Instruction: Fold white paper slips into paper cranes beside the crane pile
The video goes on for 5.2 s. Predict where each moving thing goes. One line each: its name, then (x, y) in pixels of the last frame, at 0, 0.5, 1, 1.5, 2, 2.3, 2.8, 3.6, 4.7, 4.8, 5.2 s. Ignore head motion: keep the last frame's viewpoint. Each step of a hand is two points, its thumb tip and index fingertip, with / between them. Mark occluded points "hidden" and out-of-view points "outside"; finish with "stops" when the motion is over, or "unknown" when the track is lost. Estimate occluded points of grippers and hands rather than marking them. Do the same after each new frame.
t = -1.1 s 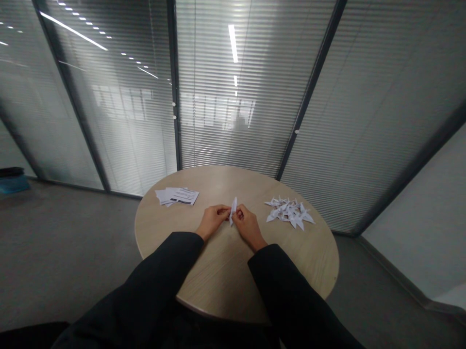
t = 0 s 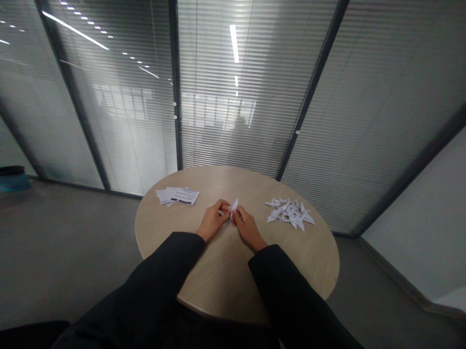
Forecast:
white folded paper crane: (234, 209) (234, 209) (233, 209) (234, 208) (233, 209) (232, 210) (229, 210) (225, 205) stops

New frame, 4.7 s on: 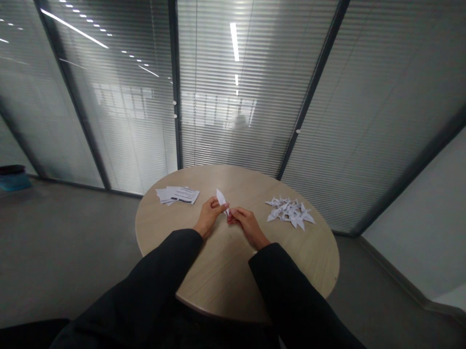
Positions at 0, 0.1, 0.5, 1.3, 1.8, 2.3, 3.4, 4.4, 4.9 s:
white folded paper crane: (223, 203) (223, 203) (224, 203) (224, 203) (225, 205) (224, 206) (227, 206) (225, 212) (231, 206)
left hand: (230, 205)/(225, 203) (231, 206)/(225, 203) (233, 209)/(225, 208) (232, 209)/(224, 207) (233, 211)/(225, 208) (233, 210)/(223, 209) (234, 209)/(231, 213) (225, 198)/(226, 209) (235, 210)/(235, 212)
right hand: (231, 210)/(228, 215) (230, 211)/(228, 216) (227, 214)/(229, 220) (226, 215)/(226, 219) (225, 217)/(227, 224) (225, 220)/(226, 225) (224, 218)/(225, 223) (220, 217)/(221, 222) (227, 214)/(225, 218)

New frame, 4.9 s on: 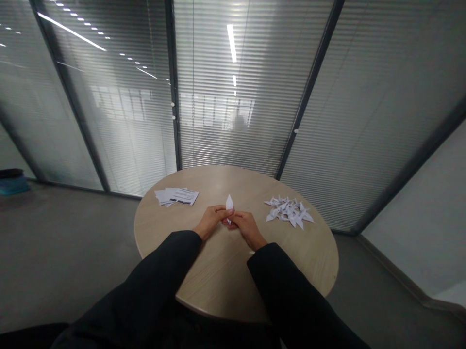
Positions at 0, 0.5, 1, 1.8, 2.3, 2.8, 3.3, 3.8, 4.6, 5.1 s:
right hand: (226, 215)/(224, 218) (231, 210)/(234, 211) (233, 209)/(236, 207) (233, 210)/(235, 210) (233, 210)/(232, 211) (233, 209)/(235, 205) (232, 211)/(229, 207) (233, 211)/(227, 207) (234, 210)/(231, 196) (231, 209)/(229, 206)

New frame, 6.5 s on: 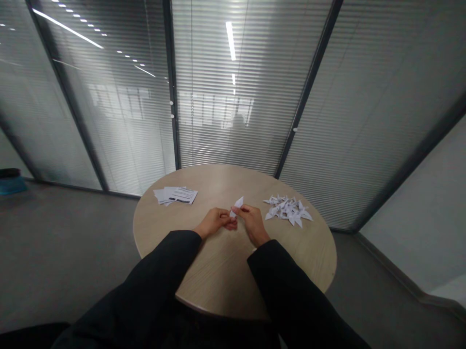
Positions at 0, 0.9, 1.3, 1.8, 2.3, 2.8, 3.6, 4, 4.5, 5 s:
white folded paper crane: (237, 207) (231, 211) (227, 218) (226, 212) (227, 210) stops
left hand: (238, 220)/(236, 222) (226, 205)/(230, 212) (228, 210)/(227, 211) (226, 210)/(227, 210) (230, 210)/(229, 210) (231, 212)/(231, 212) (229, 206)/(227, 208) stops
right hand: (232, 208)/(234, 214) (230, 211)/(227, 211) (226, 215)/(223, 215) (226, 216)/(224, 216) (227, 214)/(228, 215) (228, 216)/(233, 213) (224, 217)/(231, 212) (225, 213)/(224, 219) stops

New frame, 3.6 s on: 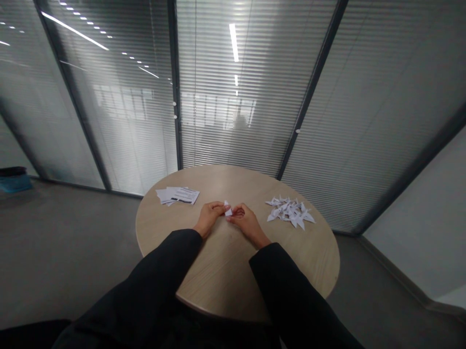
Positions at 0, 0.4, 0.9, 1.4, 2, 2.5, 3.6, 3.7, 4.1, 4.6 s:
left hand: (231, 207)/(229, 208) (231, 206)/(229, 208) (231, 206)/(229, 208) (232, 207)/(230, 209) (230, 207)/(225, 209) (225, 199)/(226, 210) (225, 199)/(230, 208) (225, 198)/(231, 204) (233, 208)/(235, 203) (234, 210)/(233, 205)
right hand: (226, 218)/(233, 213) (226, 214)/(225, 220) (227, 213)/(227, 220) (226, 213)/(226, 222) (226, 212)/(222, 218) (225, 212)/(224, 221) (227, 212)/(227, 220) (230, 210)/(229, 217) (235, 207)/(231, 214) (239, 203)/(236, 206)

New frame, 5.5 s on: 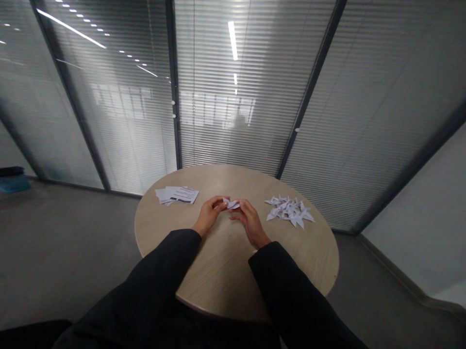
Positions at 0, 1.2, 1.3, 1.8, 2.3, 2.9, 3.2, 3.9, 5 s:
left hand: (229, 204)/(229, 200) (231, 208)/(228, 205) (231, 208)/(228, 205) (229, 208)/(228, 207) (229, 208)/(228, 205) (233, 208)/(232, 208) (232, 208)/(232, 209) (236, 212)/(234, 214) (231, 207)/(229, 206)
right hand: (241, 201)/(235, 203) (231, 209)/(234, 206) (231, 209)/(234, 206) (232, 209)/(233, 207) (232, 209)/(237, 206) (230, 211)/(235, 208) (233, 207)/(234, 204) (234, 208)/(233, 209) (237, 205)/(235, 206)

